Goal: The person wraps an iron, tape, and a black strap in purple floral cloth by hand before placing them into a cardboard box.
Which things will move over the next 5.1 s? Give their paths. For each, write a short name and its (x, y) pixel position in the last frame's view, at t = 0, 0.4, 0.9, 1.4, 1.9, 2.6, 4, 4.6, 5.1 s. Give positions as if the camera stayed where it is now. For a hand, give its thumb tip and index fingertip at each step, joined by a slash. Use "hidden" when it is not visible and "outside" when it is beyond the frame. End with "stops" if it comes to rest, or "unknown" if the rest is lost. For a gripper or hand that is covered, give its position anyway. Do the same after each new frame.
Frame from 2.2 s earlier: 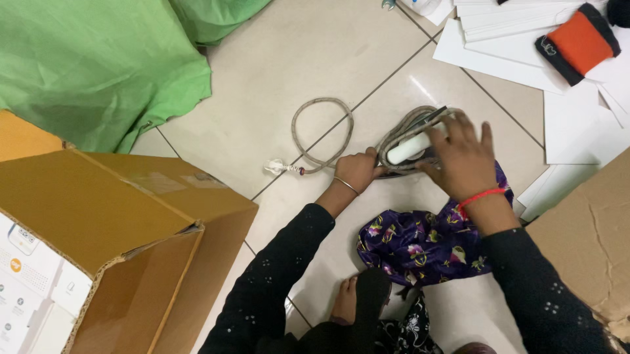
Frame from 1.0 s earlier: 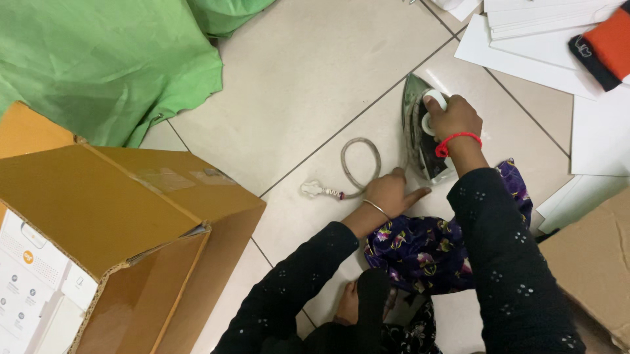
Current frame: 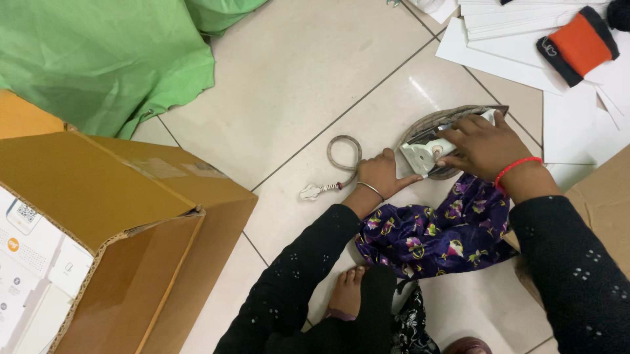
white-handled clothes iron with cord: (448, 141) (451, 140) (454, 138) (446, 140) (406, 142) (415, 128) (405, 133) (404, 132) (371, 138)
left hand: (422, 180)/(386, 161) (416, 173)/(383, 154) (400, 175)/(395, 117) (388, 177)/(387, 149) (370, 166)/(366, 157) (407, 171)/(377, 153) (433, 178)/(439, 163) (409, 163)/(424, 148) (376, 170)/(378, 162)
right hand: (441, 165)/(442, 133) (430, 161)/(451, 131) (425, 149)/(450, 125) (414, 129)/(457, 113) (412, 99)/(422, 109) (453, 102)/(436, 106) (482, 166)/(497, 158) (446, 190)/(447, 179) (400, 187)/(401, 175)

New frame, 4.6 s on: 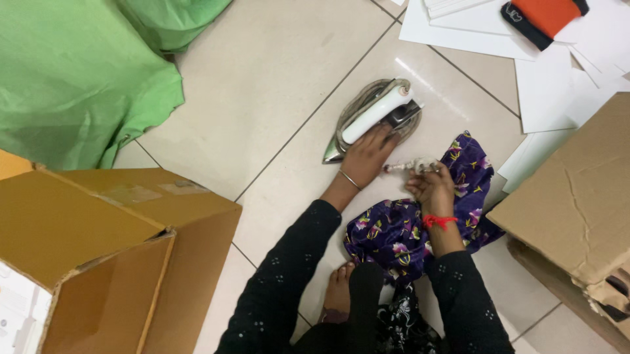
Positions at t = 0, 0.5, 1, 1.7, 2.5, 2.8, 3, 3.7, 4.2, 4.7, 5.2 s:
white-handled clothes iron with cord: (375, 119) (344, 130) (345, 129) (347, 125) (352, 124) (351, 122) (350, 120) (363, 122) (351, 134) (347, 147) (505, 164)
left hand: (385, 148)/(397, 131) (354, 160)/(354, 152) (348, 163)/(354, 160) (369, 160)/(359, 149) (367, 156)/(373, 141) (364, 159)/(370, 135) (366, 169)/(373, 149) (355, 121)/(357, 100) (337, 146)/(342, 122) (335, 162)/(332, 134) (456, 160)/(480, 119)
right hand: (428, 169)/(427, 159) (380, 174)/(380, 162) (378, 149)/(383, 145) (372, 146)/(370, 147) (374, 152)/(378, 154) (370, 158)/(379, 142) (365, 162)/(377, 133) (396, 147)/(416, 134) (391, 156)/(406, 135) (359, 142)/(347, 129) (504, 147)/(487, 110)

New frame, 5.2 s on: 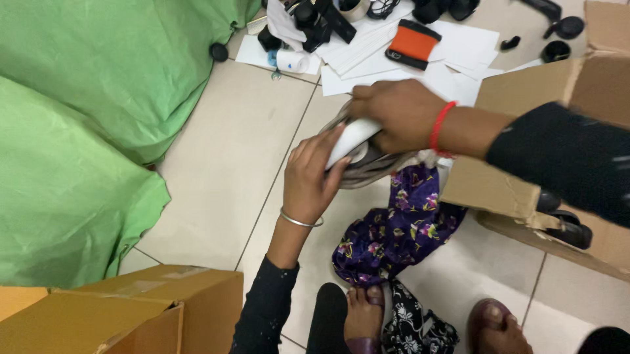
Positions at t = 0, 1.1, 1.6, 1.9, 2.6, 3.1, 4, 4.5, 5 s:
white-handled clothes iron with cord: (362, 146) (616, 151) (607, 143) outside stops
purple floral cloth: (399, 228) (399, 228) (399, 228) (399, 228) (366, 150) (380, 181) (370, 151) (384, 174) (372, 209)
orange and black padded strap: (413, 44) (413, 44) (413, 44) (413, 44) (413, 44) (413, 44) (395, 69) (355, 152) (301, 178)
left hand: (348, 159)/(340, 125) (554, 231)/(540, 209) (543, 232)/(550, 196) (431, 255)/(436, 203) (372, 167)/(365, 123) (371, 202)/(348, 157) (361, 148)/(334, 117) (342, 144)/(340, 139) (283, 178)/(279, 171)
right hand: (380, 136)/(353, 117) (621, 173)/outside (608, 154)/(619, 130) (563, 95)/(562, 79) (390, 196)/(381, 151) (424, 156)/(421, 139) (396, 100)/(403, 60) (370, 126)/(364, 136) (390, 167)/(381, 165)

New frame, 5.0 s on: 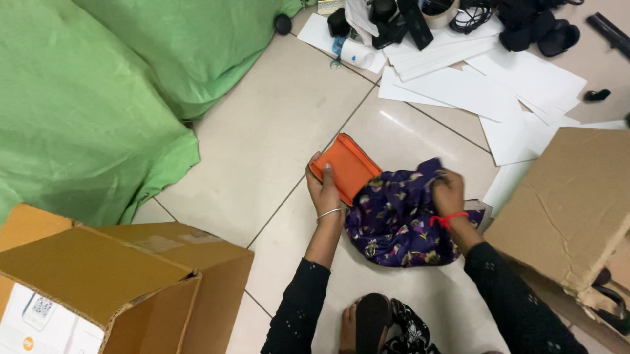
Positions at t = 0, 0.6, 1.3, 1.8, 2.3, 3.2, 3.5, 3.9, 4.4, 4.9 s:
purple floral cloth: (402, 216) (414, 214) (419, 194) (403, 217) (497, 196) (456, 182) (456, 182) (396, 179) (333, 158) (284, 109)
orange and black padded strap: (346, 168) (384, 208) (386, 197) (352, 146) (496, 154) outside outside outside hidden hidden
left hand: (327, 162)/(323, 153) (378, 189)/(381, 177) (364, 170)/(377, 174) (314, 142)/(330, 137) (461, 130)/(467, 123) (571, 301)/(582, 266) (473, 249)/(502, 195) (364, 194)/(362, 173) (315, 162)/(295, 142) (266, 93)/(241, 54)
right hand: (434, 180)/(424, 175) (384, 183)/(385, 161) (420, 154)/(408, 153) (382, 209)/(380, 190) outside/(593, 148) (593, 334)/(594, 311) (598, 316)/(601, 298) (584, 268)/(592, 251) (335, 123)/(331, 72) (260, 78)/(237, 64)

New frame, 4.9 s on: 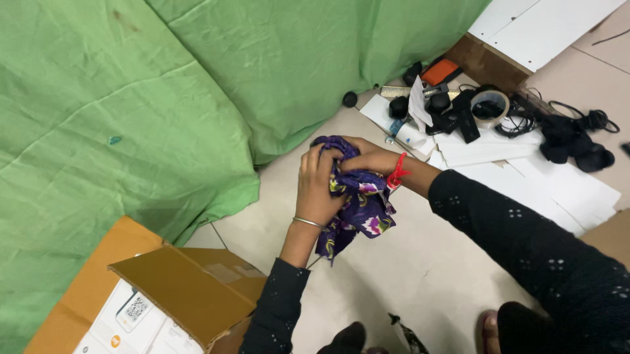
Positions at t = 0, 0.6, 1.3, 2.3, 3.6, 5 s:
purple floral cloth: (354, 197) (511, 165) (498, 132) (288, 203) (327, 198) (373, 161)
roll of packing tape: (489, 108) (489, 108) (472, 91) hidden (300, 138) (345, 183)
left hand: (345, 183)/(338, 156) (384, 195)/(387, 190) (374, 200)/(373, 187) (241, 189)/(260, 201) (236, 167)/(265, 178) (360, 230)/(331, 166)
right hand: (341, 170)/(325, 153) (494, 161)/(492, 138) (489, 111)/(495, 101) (278, 214)/(253, 182) (315, 160)/(311, 141) (360, 186)/(346, 183)

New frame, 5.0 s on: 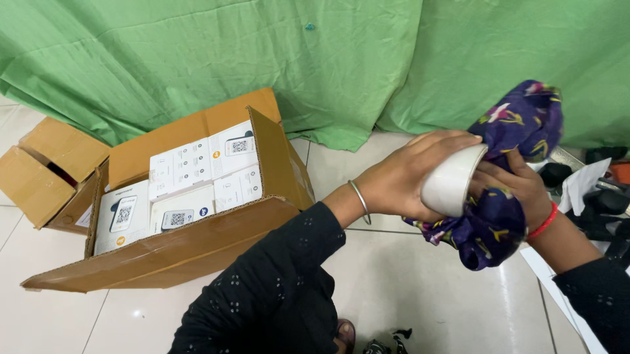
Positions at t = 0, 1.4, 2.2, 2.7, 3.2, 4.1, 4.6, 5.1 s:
purple floral cloth: (497, 182) (584, 348) outside outside (560, 341) (503, 333) (559, 269) (534, 286)
roll of packing tape: (454, 181) outside outside outside hidden hidden hidden hidden
small white and blue bottle: (525, 216) (525, 216) (525, 216) (525, 216) (525, 216) (513, 229) (521, 264) hidden
left hand: (446, 216)/(476, 140) outside outside outside (494, 333)/(507, 334) (500, 229)/(528, 220) (535, 260)/(532, 281) (512, 283)/(511, 277)
right hand: (465, 194)/(457, 180) (605, 335)/(622, 338) outside outside outside outside (519, 282)/(575, 290) (559, 304)/(567, 297)

